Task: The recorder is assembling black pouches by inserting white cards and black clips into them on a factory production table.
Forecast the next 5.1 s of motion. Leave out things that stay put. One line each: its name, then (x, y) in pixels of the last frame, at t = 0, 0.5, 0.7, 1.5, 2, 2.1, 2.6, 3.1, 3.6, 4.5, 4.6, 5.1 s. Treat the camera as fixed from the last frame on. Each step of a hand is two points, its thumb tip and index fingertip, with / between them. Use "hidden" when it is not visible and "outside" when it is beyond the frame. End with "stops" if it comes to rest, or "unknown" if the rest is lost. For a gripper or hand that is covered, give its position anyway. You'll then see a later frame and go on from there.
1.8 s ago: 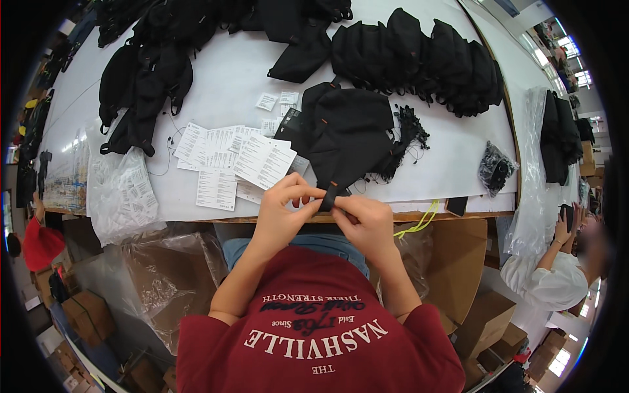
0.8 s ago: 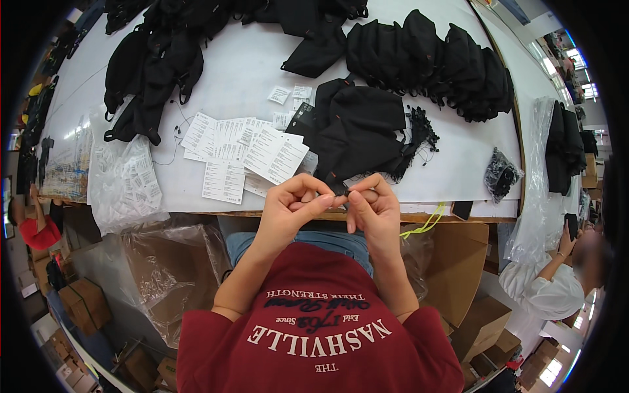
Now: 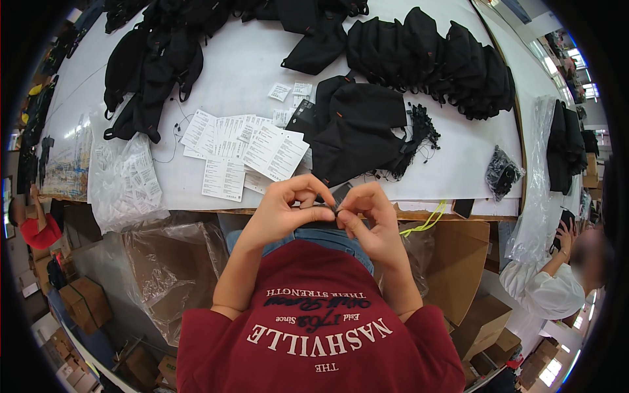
black zippered pouch: (352, 148) (359, 162) (358, 169) (350, 203) (335, 203) (324, 203) (308, 219) (298, 285) (323, 244) (323, 242) (327, 243) (317, 230)
folded black and white tag card: (340, 195) (367, 228) (386, 240) hidden hidden hidden (353, 238) (388, 205) (389, 153) (363, 172) (357, 184) (349, 192)
left hand: (330, 209)/(326, 203) (356, 247)/(354, 242) (366, 270)/(365, 264) (328, 212)/(342, 200) (309, 230)/(326, 222) (303, 236)/(318, 228) (295, 236)/(305, 213) (269, 303)/(283, 293) (304, 266)/(301, 251) (306, 263)/(304, 250) (308, 265)/(306, 252) (296, 250)/(296, 240)
right hand: (338, 215)/(346, 204) (376, 187)/(370, 187) (374, 180)/(362, 179) (365, 201)/(378, 200) (352, 182)/(361, 180) (341, 178)/(349, 175) (355, 223)/(336, 195) (384, 217)/(379, 205) (395, 154)/(380, 160) (376, 162)/(364, 183) (369, 171)/(362, 199) (353, 193)/(375, 203)

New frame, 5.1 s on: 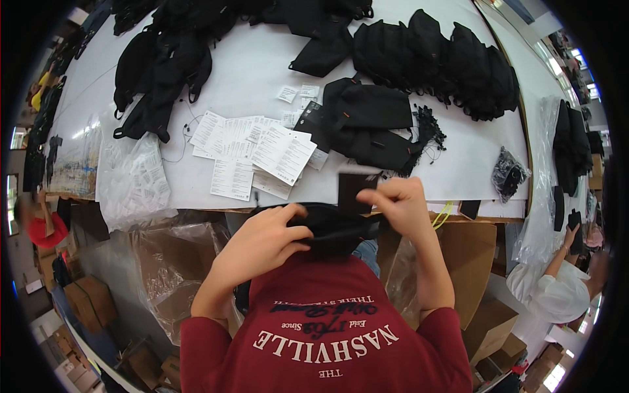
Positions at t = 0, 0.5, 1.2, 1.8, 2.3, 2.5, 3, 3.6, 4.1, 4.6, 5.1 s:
black zippered pouch: (324, 229) (324, 235) (327, 178) (316, 147) (287, 152) (288, 146) (328, 184) (335, 196) (294, 163) (284, 162) (302, 154)
left hand: (304, 249)/(304, 239) (300, 209)/(303, 202) (255, 123)/(250, 119) (282, 157)/(252, 125) (288, 153)/(284, 140) (293, 153)/(287, 135) (321, 184)/(320, 163) (335, 195)/(336, 178) (284, 152)/(299, 148) (269, 151)/(288, 150) (283, 155)/(290, 141)
right hand: (361, 193)/(382, 204) (339, 254)/(347, 243) (351, 210)/(365, 202) (347, 192)/(354, 178) (317, 203)/(325, 187) (352, 182)/(344, 179) (367, 153)/(357, 134) (379, 156)/(384, 152) (320, 223)/(327, 217) outside (381, 360)/(364, 359)

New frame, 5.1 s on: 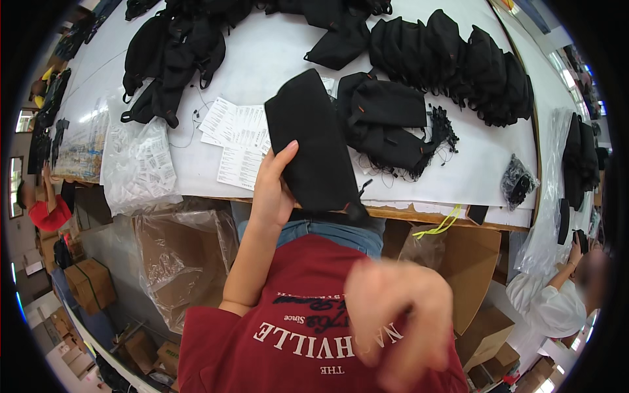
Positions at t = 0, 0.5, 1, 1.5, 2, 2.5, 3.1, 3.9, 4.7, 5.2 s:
black zippered pouch: (313, 145) (334, 174) (329, 206) (459, 71) (471, 46) (451, 46) stops
folded black and white tag card: (283, 139) (283, 139) (283, 139) (283, 139) (283, 139) (295, 137) (286, 138) (267, 151) (284, 187) (307, 214)
thin black tag string with clip: hidden hidden hidden hidden hidden (446, 154) (471, 185) (447, 166) (329, 181) (327, 180)
left hand: (293, 145)/(301, 132) (294, 166)/(276, 130) (293, 198)/(299, 182) (218, 148)/(228, 145) (276, 154)/(247, 126) (268, 155)/(254, 141) (258, 160)/(255, 152) (284, 180)/(252, 147) (309, 193)/(306, 183) (313, 202)/(320, 198)
right hand: (385, 362)/(369, 362) (366, 208)/(369, 169) (376, 230)/(369, 202) (471, 102)/(480, 88) (459, 54)/(473, 41) (440, 161)/(446, 158) (476, 192)/(479, 189) (452, 166)/(452, 172) (328, 183)/(332, 181) (338, 193)/(341, 188)

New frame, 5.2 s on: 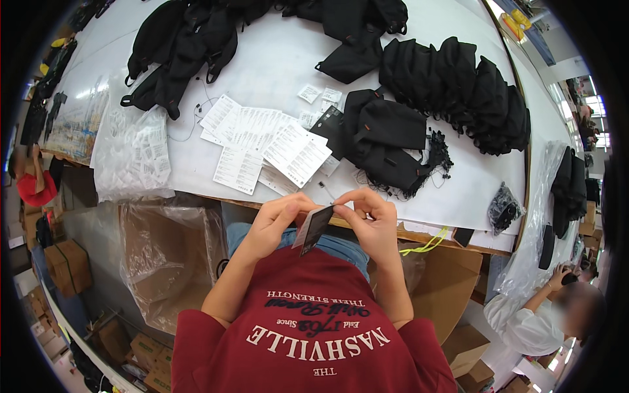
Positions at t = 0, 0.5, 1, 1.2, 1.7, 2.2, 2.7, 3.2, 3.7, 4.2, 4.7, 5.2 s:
black zippered pouch: (393, 123) (393, 123) (379, 143) (376, 150) (379, 148) (379, 148) (379, 148) (381, 157) (382, 167) (377, 203) (361, 216) (354, 215)
folded black and white tag card: (314, 228) (341, 206) (368, 210) (350, 199) (368, 191) (367, 192) (363, 200) (379, 226) (379, 249) hidden hidden hidden
thin black tag string with clip: (327, 193) (351, 202) (358, 198) (361, 196) (370, 191) (358, 204) (356, 207) hidden hidden hidden hidden hidden
left hand: (311, 213)/(319, 210) (349, 172)/(347, 167) (363, 191)/(361, 182) (349, 192)/(354, 182) (331, 180)/(330, 177) (347, 210)/(344, 206) (347, 212)/(344, 208) (365, 236)/(363, 231) (371, 274)/(370, 270) (354, 208)/(377, 201) (338, 224)/(354, 214) (333, 219)/(348, 210)
right hand: (337, 207)/(340, 202) (354, 209)/(351, 212) (368, 192)/(369, 195) (359, 201)/(362, 202) (377, 206)/(383, 194) (369, 202)/(368, 203) (364, 204)/(363, 206) (383, 193)/(376, 195) (400, 180)/(381, 176) (391, 209)/(398, 211) (377, 211)/(387, 212) (369, 212)/(377, 211)

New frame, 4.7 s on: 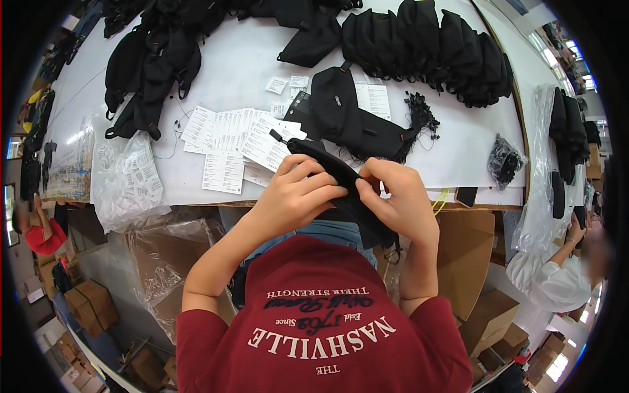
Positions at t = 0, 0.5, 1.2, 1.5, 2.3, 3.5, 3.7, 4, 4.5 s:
black zippered pouch: (344, 192) (336, 192) (335, 204) (321, 208) (280, 191) (297, 230) (297, 228) (303, 226) (305, 227)
folded black and white tag card: hidden hidden hidden hidden (333, 181) (352, 145) (371, 140) (357, 154) (360, 152)
left hand: (325, 206)/(337, 191) (319, 201)/(331, 189) (316, 212)/(325, 207) (303, 240)/(314, 236) (280, 212)/(271, 200) (288, 247)/(282, 240) (289, 243)/(285, 230) (296, 244)/(291, 229) (294, 249)/(288, 236)
right hand: (360, 184)/(370, 182) (351, 186)/(360, 183) (343, 192)/(352, 189) (337, 175)/(344, 175) (335, 200)/(335, 169) (364, 138)/(354, 152) (382, 137)/(375, 163) (372, 145)/(357, 153) (369, 147)/(369, 171)

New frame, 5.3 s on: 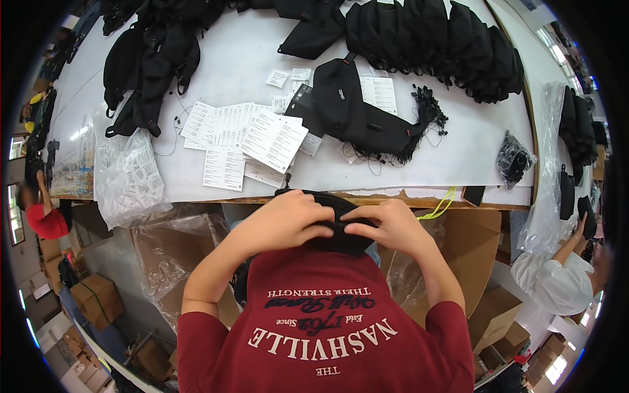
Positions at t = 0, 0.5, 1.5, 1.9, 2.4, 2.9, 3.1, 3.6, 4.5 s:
black zippered pouch: (332, 222) (325, 215) (334, 193) (273, 181) (273, 163) (322, 195) (323, 195) (276, 158) (307, 179)
small white desiccant packet: (311, 144) (320, 160) (339, 191) hidden hidden hidden hidden hidden hidden
left hand: (327, 234)/(325, 224) (306, 148)/(313, 138) (320, 178)/(308, 142) (277, 207)/(292, 158) (271, 172)/(276, 154) (323, 200)/(324, 175) (324, 197)/(325, 175) (269, 144)/(284, 141) (264, 177)/(253, 141)
right hand: (346, 232)/(352, 223) (349, 241)/(356, 230) (360, 226)/(363, 216) (325, 219)/(318, 202) (355, 179)/(355, 179) (363, 147)/(352, 126) (363, 150)/(371, 141) (318, 224)/(319, 215) (353, 205)/(350, 170)

